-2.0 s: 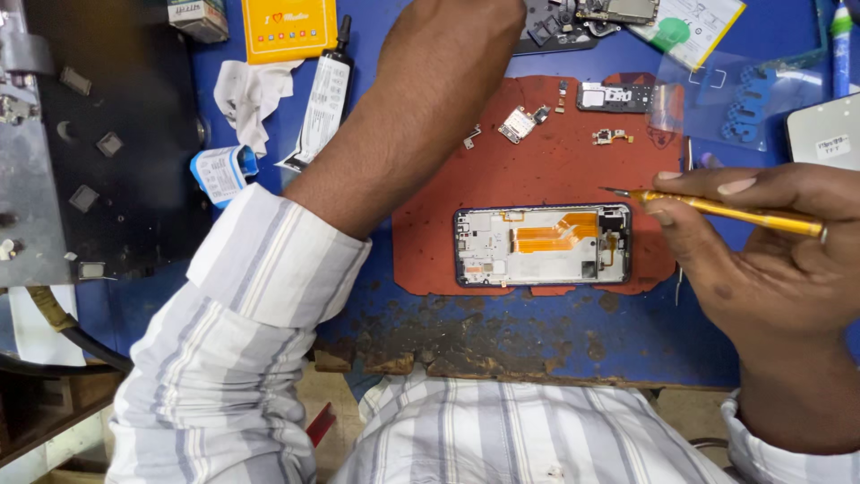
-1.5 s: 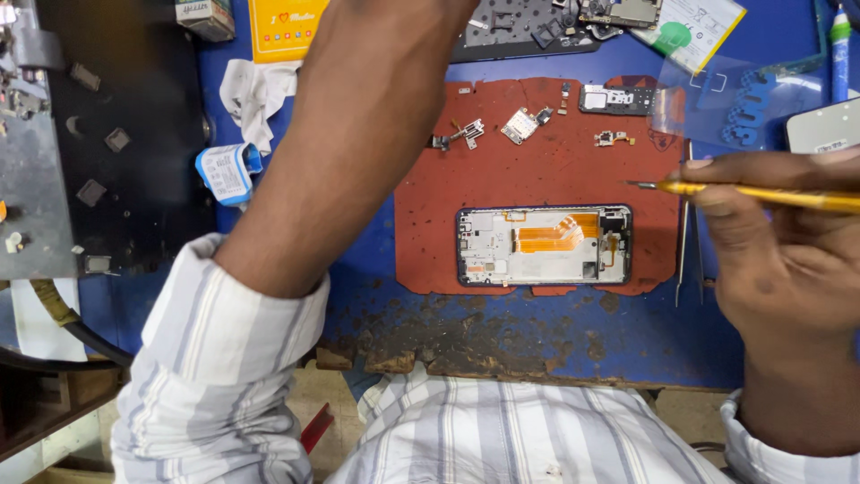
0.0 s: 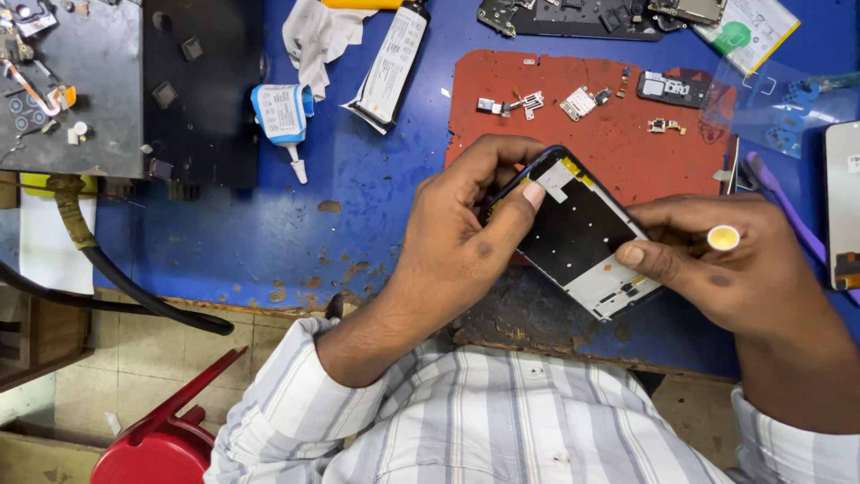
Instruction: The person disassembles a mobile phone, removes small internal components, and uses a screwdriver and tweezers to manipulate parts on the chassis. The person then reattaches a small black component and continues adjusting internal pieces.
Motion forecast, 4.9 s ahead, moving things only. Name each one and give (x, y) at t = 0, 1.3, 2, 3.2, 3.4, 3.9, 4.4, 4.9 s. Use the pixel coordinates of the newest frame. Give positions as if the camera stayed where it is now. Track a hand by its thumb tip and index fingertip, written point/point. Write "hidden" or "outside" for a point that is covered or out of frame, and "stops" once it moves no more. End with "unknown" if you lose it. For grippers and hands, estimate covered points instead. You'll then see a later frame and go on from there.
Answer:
opened phone chassis: (578, 235) (572, 249) (576, 254) (593, 215) (587, 217) (594, 217) (599, 208) (546, 220)
gold precision screwdriver: (720, 239) (699, 257) (682, 270) (726, 219) (724, 220) (726, 218) (733, 213) (613, 315)
left hand: (534, 191)/(543, 162) (527, 192)/(525, 197) (524, 189)/(523, 198) (514, 208)/(524, 154) (513, 199)/(522, 159) (490, 187)/(519, 147) (531, 220)/(535, 203) (432, 185)/(441, 146)
right hand: (628, 255)/(620, 229) (611, 262)/(606, 234) (612, 268)/(608, 234) (643, 232)/(629, 211) (640, 233)/(625, 212) (644, 231)/(626, 210) (647, 227)/(631, 203) (582, 263)/(587, 253)

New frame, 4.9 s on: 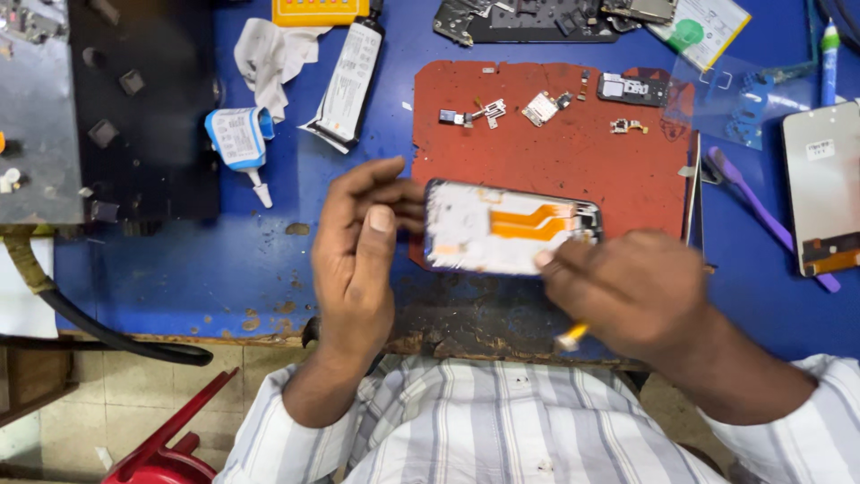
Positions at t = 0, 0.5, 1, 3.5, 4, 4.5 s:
opened phone chassis: (512, 231) (491, 233) (504, 231) stops
gold precision screwdriver: (582, 327) (564, 316) (828, 261) hidden hidden hidden
left hand: (387, 209)/(395, 167) (422, 235)/(411, 199) (525, 280)/(528, 199) (423, 272)/(425, 215) (442, 250)/(446, 189) (453, 270)/(450, 251)
right hand: (549, 275)/(553, 265) (550, 285)/(532, 261) (797, 248)/(777, 253) unknown

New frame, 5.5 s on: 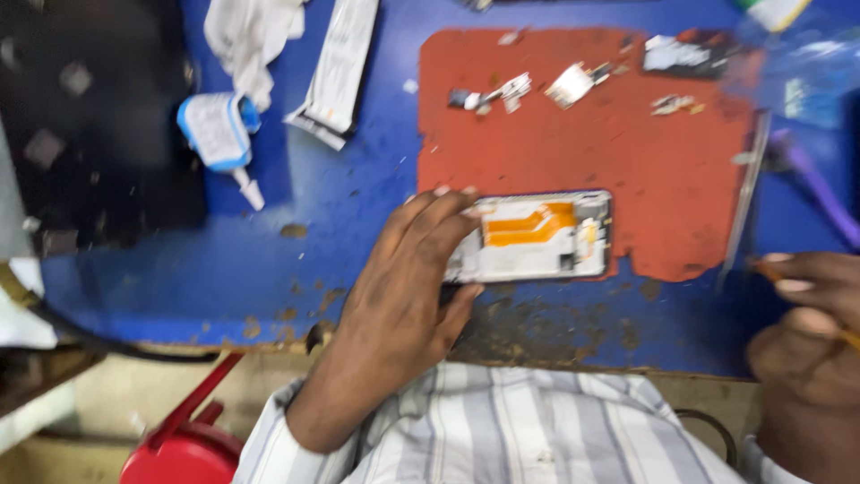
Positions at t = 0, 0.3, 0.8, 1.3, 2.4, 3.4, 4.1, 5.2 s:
opened phone chassis: (521, 237) (532, 242) (532, 242) (532, 242) (531, 243) (569, 241) stops
gold precision screwdriver: (806, 298) outside (850, 328) (847, 339) (850, 326) (764, 228) (796, 233) (734, 193)
left hand: (475, 291)/(471, 217) (490, 292)/(489, 217) (494, 303)/(495, 212) (511, 299)/(492, 209) (512, 310)/(478, 187) (488, 301)/(468, 186) (488, 290)/(462, 179) (489, 287)/(475, 183)
right hand: (786, 303)/(789, 298) (819, 316)/(828, 294) (828, 338)/(813, 314) (833, 362)/(807, 338) (842, 340)/(817, 324) (727, 221)/(749, 207) (782, 229)/(753, 236) (720, 196)/(736, 172)

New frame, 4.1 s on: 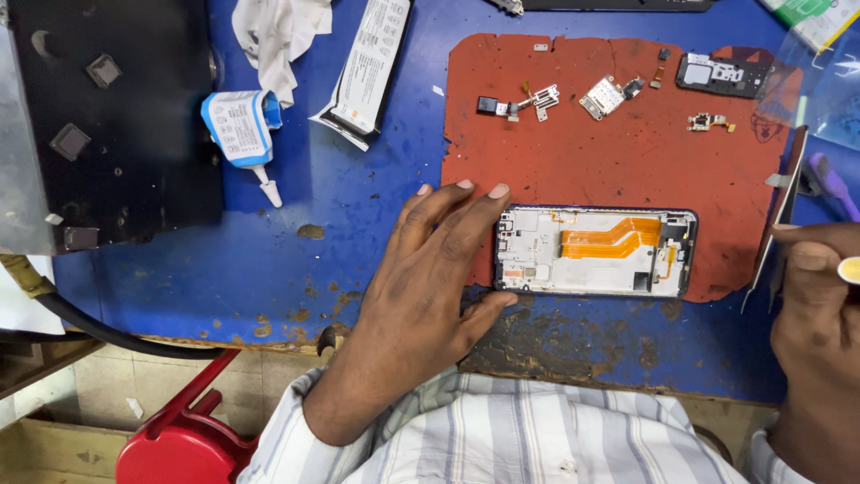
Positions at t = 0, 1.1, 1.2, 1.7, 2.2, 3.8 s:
gold precision screwdriver: (836, 262) (774, 220) (779, 217) (805, 219) (789, 219) (775, 214)
left hand: (513, 304)/(497, 191) (514, 302)/(510, 196) (513, 304)/(511, 196) (521, 304)/(520, 198) (464, 250)/(468, 205) (342, 353)/(374, 338)
right hand: (819, 257)/(785, 261) (757, 220)/(777, 197) (763, 221)/(777, 198) (788, 223)/(813, 206) (795, 250)/(810, 244) (657, 165)/(652, 150)

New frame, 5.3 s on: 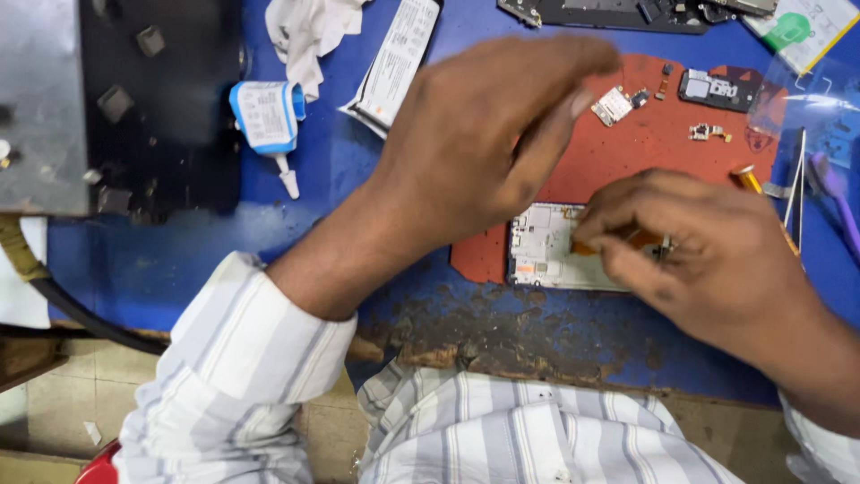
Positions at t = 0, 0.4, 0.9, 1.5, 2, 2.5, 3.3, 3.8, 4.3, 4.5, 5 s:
left hand: (578, 100)/(611, 58) (529, 115)/(543, 86) (529, 121)/(542, 89) (514, 131)/(532, 105) (512, 125)/(530, 99) (510, 126)/(528, 99) (506, 131)/(529, 102) (505, 131)/(522, 105) (505, 130)/(522, 105) (508, 130)/(527, 102) (510, 135)/(530, 105)
right hand: (605, 246)/(591, 227) (568, 257)/(551, 236) (569, 261)/(557, 241) (533, 270)/(528, 256) (533, 270)/(530, 251) (530, 269)/(531, 249) (534, 274)/(537, 245) (531, 279)/(536, 252) (544, 252)/(544, 236) (520, 265)/(516, 248) (519, 272)/(519, 257)

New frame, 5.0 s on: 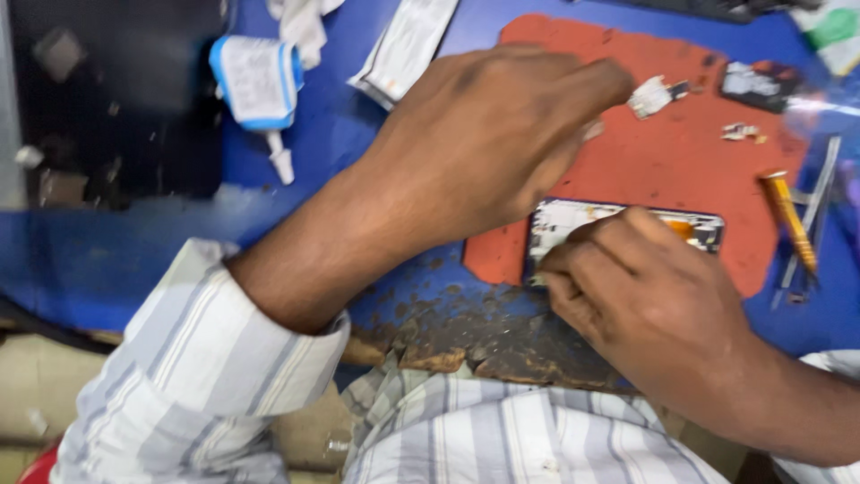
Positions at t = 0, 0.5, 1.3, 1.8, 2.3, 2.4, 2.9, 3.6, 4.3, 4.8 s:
metal tweezers: (812, 218) (812, 218) (812, 218) (812, 218) (812, 218) (812, 218) (812, 218) (842, 218) (846, 302) (692, 311)
left hand: (568, 129)/(600, 95) (617, 127)/(654, 83) (568, 128)/(603, 95) (565, 130)/(603, 94) (565, 126)/(594, 99) (562, 123)/(588, 100) (563, 135)/(596, 98) (634, 142)/(671, 98) (604, 181)/(613, 157) (557, 202)/(555, 199)
right hand: (552, 282)/(556, 267) (597, 282)/(611, 259) (592, 269)/(580, 253) (578, 303)/(554, 268) (571, 312)/(545, 285) (578, 291)/(569, 269) (615, 248)/(617, 232) (848, 229)/outside (785, 286)/(835, 282) (610, 295)/(646, 278)

